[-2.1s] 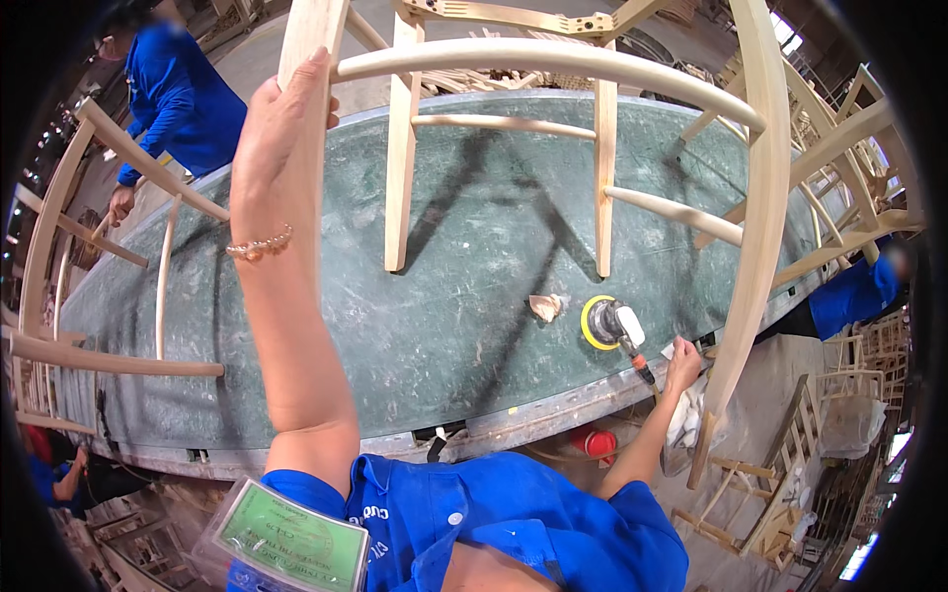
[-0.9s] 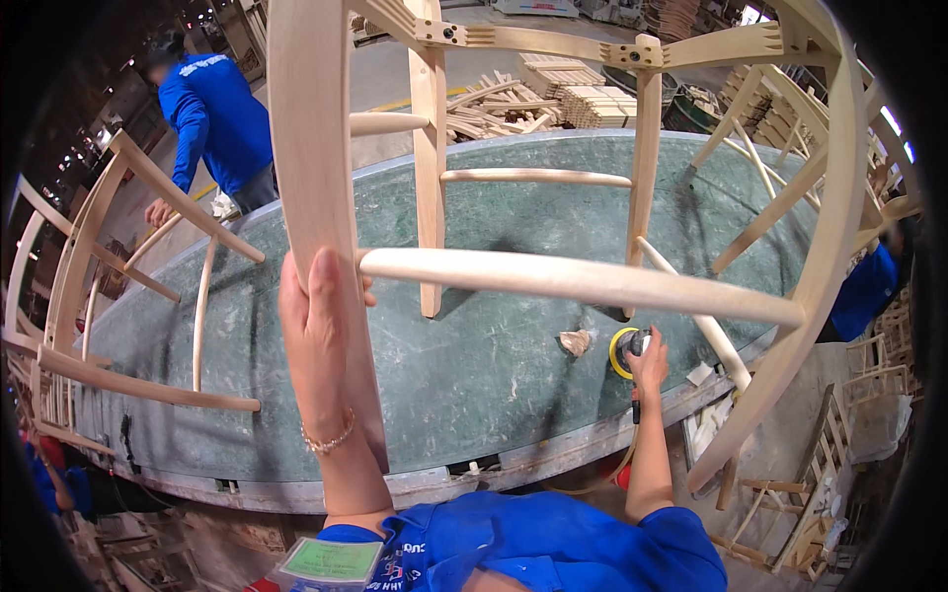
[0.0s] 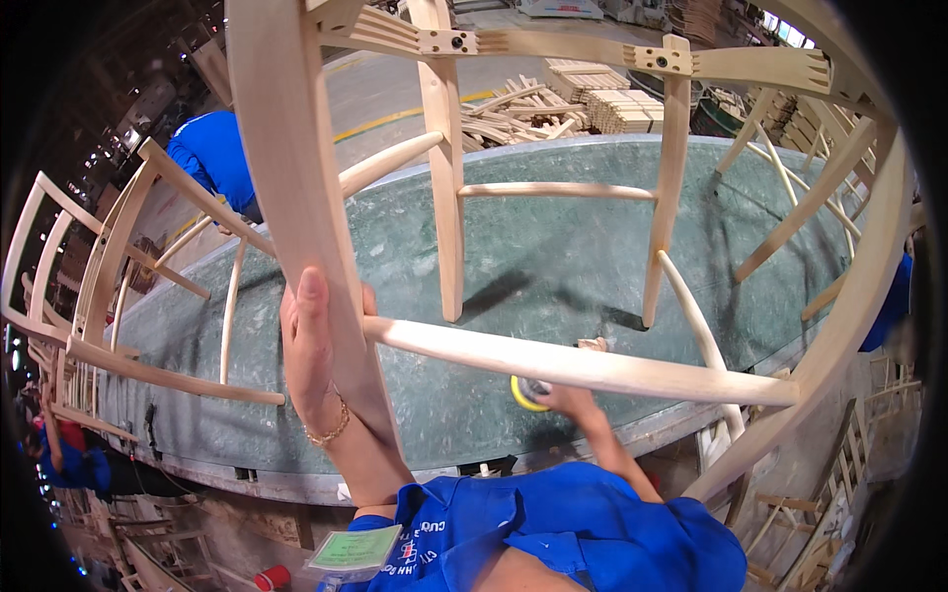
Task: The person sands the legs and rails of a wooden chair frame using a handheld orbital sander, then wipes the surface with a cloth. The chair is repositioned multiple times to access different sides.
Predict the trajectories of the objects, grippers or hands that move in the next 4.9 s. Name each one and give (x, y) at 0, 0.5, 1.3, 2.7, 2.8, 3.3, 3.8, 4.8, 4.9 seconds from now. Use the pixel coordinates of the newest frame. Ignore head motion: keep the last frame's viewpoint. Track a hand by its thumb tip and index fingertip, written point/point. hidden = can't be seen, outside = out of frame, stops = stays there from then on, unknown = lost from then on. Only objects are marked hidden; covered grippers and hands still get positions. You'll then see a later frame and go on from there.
wooden chair frame: (555, 200) (539, 189) (590, 167) (579, 207) (546, 176) (492, 87) (492, 55) (495, 87) (495, 86)
orbital sander with yellow pad: (533, 391) (529, 387) (531, 391) (531, 391) (531, 391) (531, 391) (532, 388) (356, 172) (365, 152)
left hand: (302, 268)/(341, 266) (312, 194)/(361, 208) (341, 352)/(374, 329) (406, 338)/(399, 342) (379, 349)/(373, 348) (334, 316)/(371, 319) (322, 305)/(373, 327) (333, 357)/(375, 363) (333, 361)/(378, 367)
right hand: (530, 395)/(531, 362) (530, 406)/(531, 363) (389, 462)/(393, 415) (601, 462)/(617, 430) (615, 435)/(623, 404) (680, 347)/(658, 306) (542, 402)/(542, 354) (363, 193)/(399, 115) (366, 171)/(429, 90)

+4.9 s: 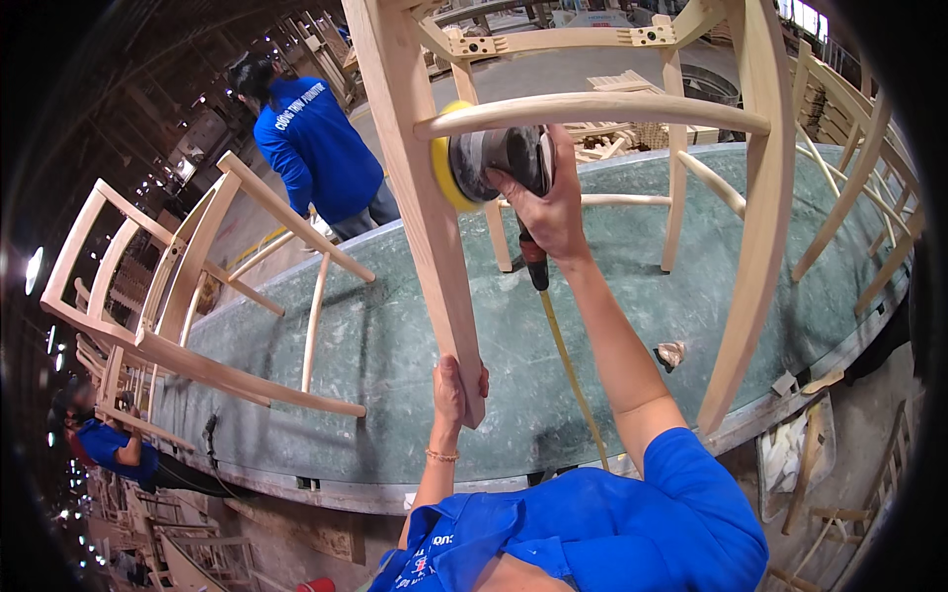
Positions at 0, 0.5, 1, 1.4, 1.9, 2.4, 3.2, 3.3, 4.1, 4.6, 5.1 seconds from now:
wooden chair frame: (578, 107) (579, 105) (582, 100) (598, 121) (594, 118) (589, 108) (601, 118) (593, 108) (583, 62) (567, 48) (588, 54)
orbital sander with yellow pad: (493, 158) (484, 93) (416, 142) (388, 83) (416, 223) (432, 214) (677, 367) (637, 396) (597, 413) stops
small crumpled cloth: (671, 354) (671, 354) (671, 354) (671, 354) (671, 354) (671, 354) (671, 354) (671, 354) (671, 354) (617, 350) (522, 380)
left hand: (441, 358)/(479, 368) (441, 355)/(481, 366) (449, 347)/(485, 361) (456, 366)/(486, 376) (454, 366)/(485, 376) (447, 360)/(484, 367) (451, 343)/(486, 360) (454, 331)/(488, 348) (456, 306)/(480, 325) (452, 296)/(481, 318) (449, 304)/(478, 322)
right hand: (490, 176)/(539, 109) (489, 119)/(534, 51) (428, 170)/(475, 67) (396, 81)/outside (426, 254)/(466, 149) (434, 252)/(473, 145) (682, 399)/(684, 326) (640, 426)/(645, 369) (643, 372)/(664, 343) (616, 353)/(625, 340) (522, 386)/(524, 372)

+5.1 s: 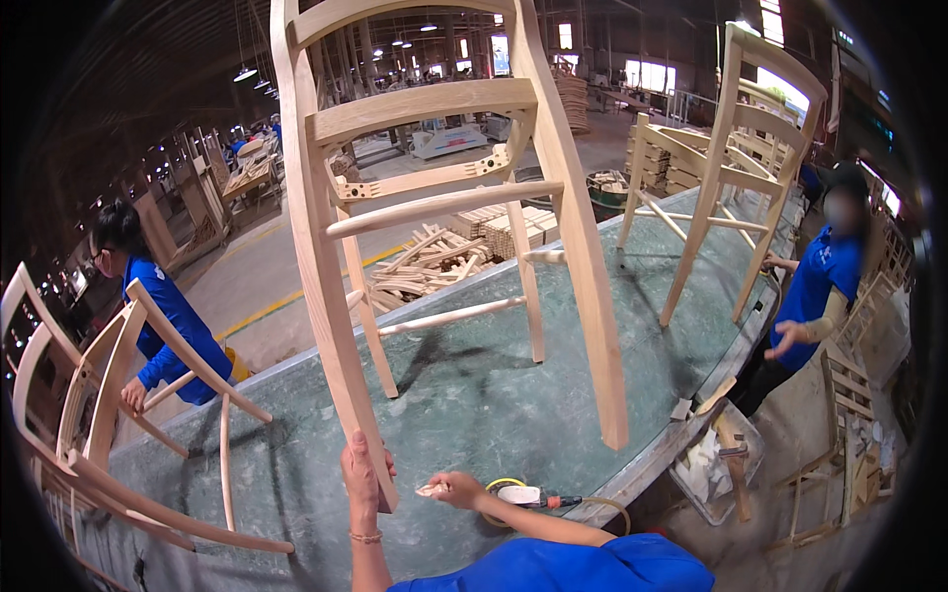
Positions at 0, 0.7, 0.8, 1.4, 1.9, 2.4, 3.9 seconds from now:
orbital sander with yellow pad: (512, 496) (503, 501) (502, 501) (583, 149) (575, 132) (580, 130) (579, 87)
small crumpled cloth: (431, 490) (433, 520) stops
left hand: (352, 432)/(379, 444) (358, 430)/(378, 444) (360, 430)/(378, 445) (363, 436)/(380, 449) (364, 435)/(377, 447) (366, 434)/(377, 445) (385, 442)/(392, 453)
right hand: (433, 495)/(431, 483) (503, 515)/(489, 485) (504, 512)/(491, 481) (590, 145)/(604, 90) (580, 122)/(590, 77) (584, 119)/(593, 77) (576, 76)/(589, 39)

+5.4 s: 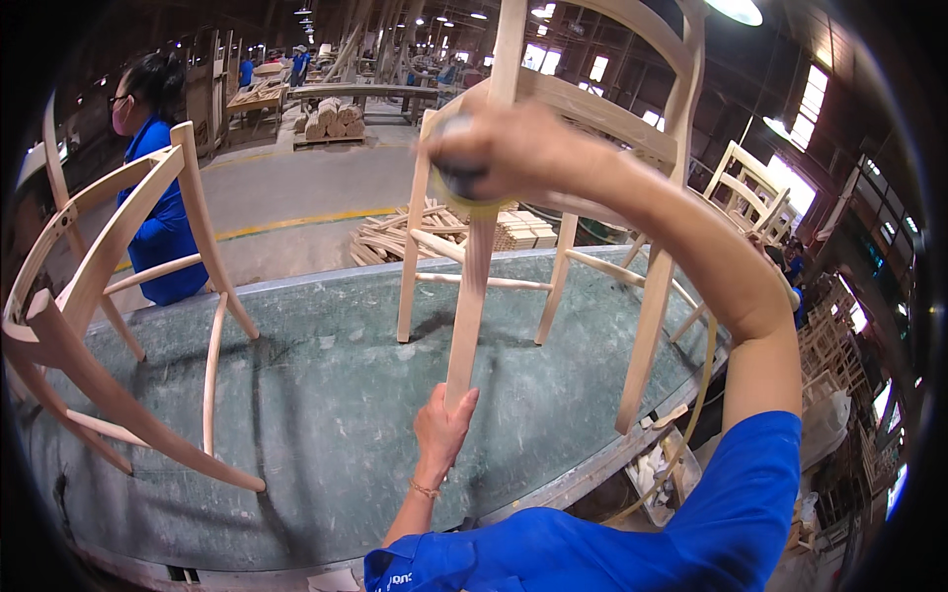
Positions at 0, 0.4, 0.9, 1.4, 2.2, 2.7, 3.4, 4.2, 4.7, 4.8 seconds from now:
wooden chair frame: (548, 192) (554, 193) (554, 189) (547, 195) (566, 187) (554, 212) (551, 216) (583, 257) (577, 257) (575, 242)
orbital sander with yellow pad: (468, 166) (503, 58) (464, 121) (493, 39) (539, 380) (518, 440) (529, 439) stops
left hand: (473, 392)/(460, 396) (472, 386)/(460, 394) (471, 378)/(461, 391) (470, 385)/(460, 396) (443, 361)/(453, 381) (434, 356)/(444, 376) (423, 382)/(406, 360) (436, 296)/(414, 285) (362, 333)/(346, 320) (336, 334)/(316, 321)
right hand: (463, 171)/(419, 143) (493, 70)/(462, 29) (453, 130)/(409, 98) (485, 25)/outside (533, 401)/(549, 353) (514, 447)/(521, 417) (445, 406)/(425, 394) (609, 474)/(620, 464) (577, 498)/(585, 482) (565, 479)/(570, 465)

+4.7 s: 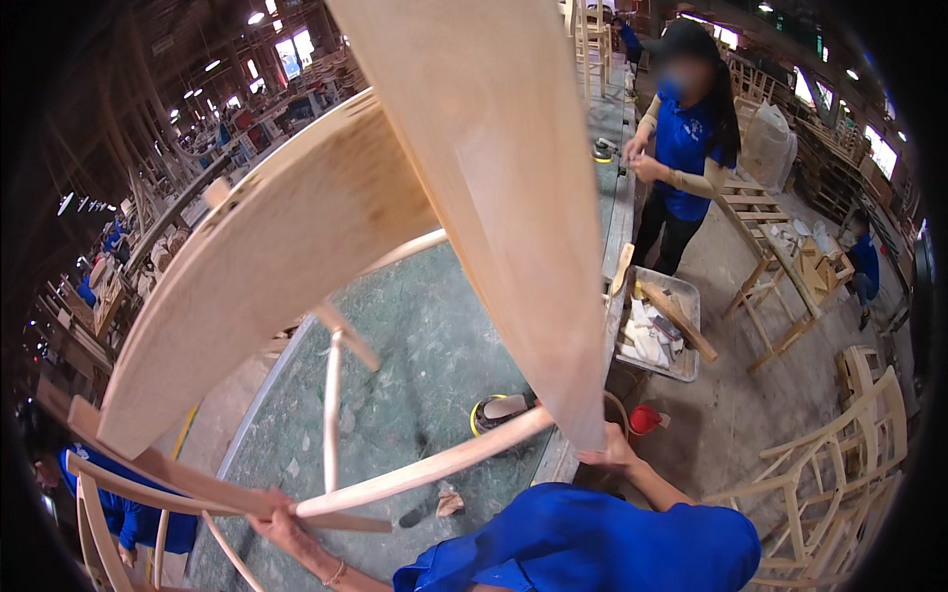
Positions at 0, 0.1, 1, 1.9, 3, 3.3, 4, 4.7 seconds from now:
wooden chair frame: (370, 244) (354, 233) (291, 280) (277, 276) (263, 311) (262, 302) (309, 316) (309, 306)
orbital sander with yellow pad: (498, 414) (498, 414) (498, 414) (498, 414) (498, 414) (498, 414) (494, 413) (363, 249)
left hand: (275, 489)/(260, 487) (257, 515)/(242, 513) (193, 447)/(208, 446) (170, 427)/(199, 424) (169, 407)/(201, 408) (174, 443)/(204, 438) (203, 523)/(223, 503) (224, 532)/(230, 522)
right hand: (576, 452)/(574, 428) (551, 442)/(547, 422) (522, 329)/(505, 351) (506, 316)/(492, 331) (502, 305)/(496, 321) (526, 343)/(512, 354) (503, 418)/(475, 391) (374, 270)/(359, 238)

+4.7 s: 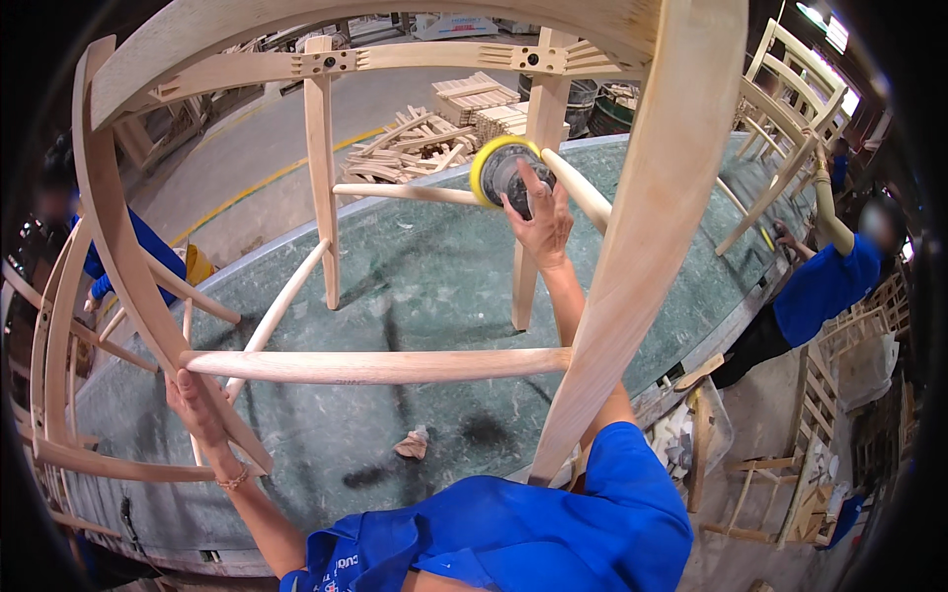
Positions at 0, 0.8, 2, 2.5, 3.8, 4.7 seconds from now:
orbital sander with yellow pad: (512, 176) (480, 207) (579, 178) (515, 175) (520, 186) (539, 287)
left hand: (176, 371)/(191, 356) (175, 412)/(181, 387) (176, 406)/(186, 384) (170, 383)/(187, 369) (168, 360)/(186, 353) (177, 390)/(190, 375)
right hand: (507, 201)/(518, 164) (485, 223)/(514, 181) (573, 197)/(606, 172) (510, 205)/(522, 171) (513, 217)/(519, 177) (542, 298)/(570, 262)

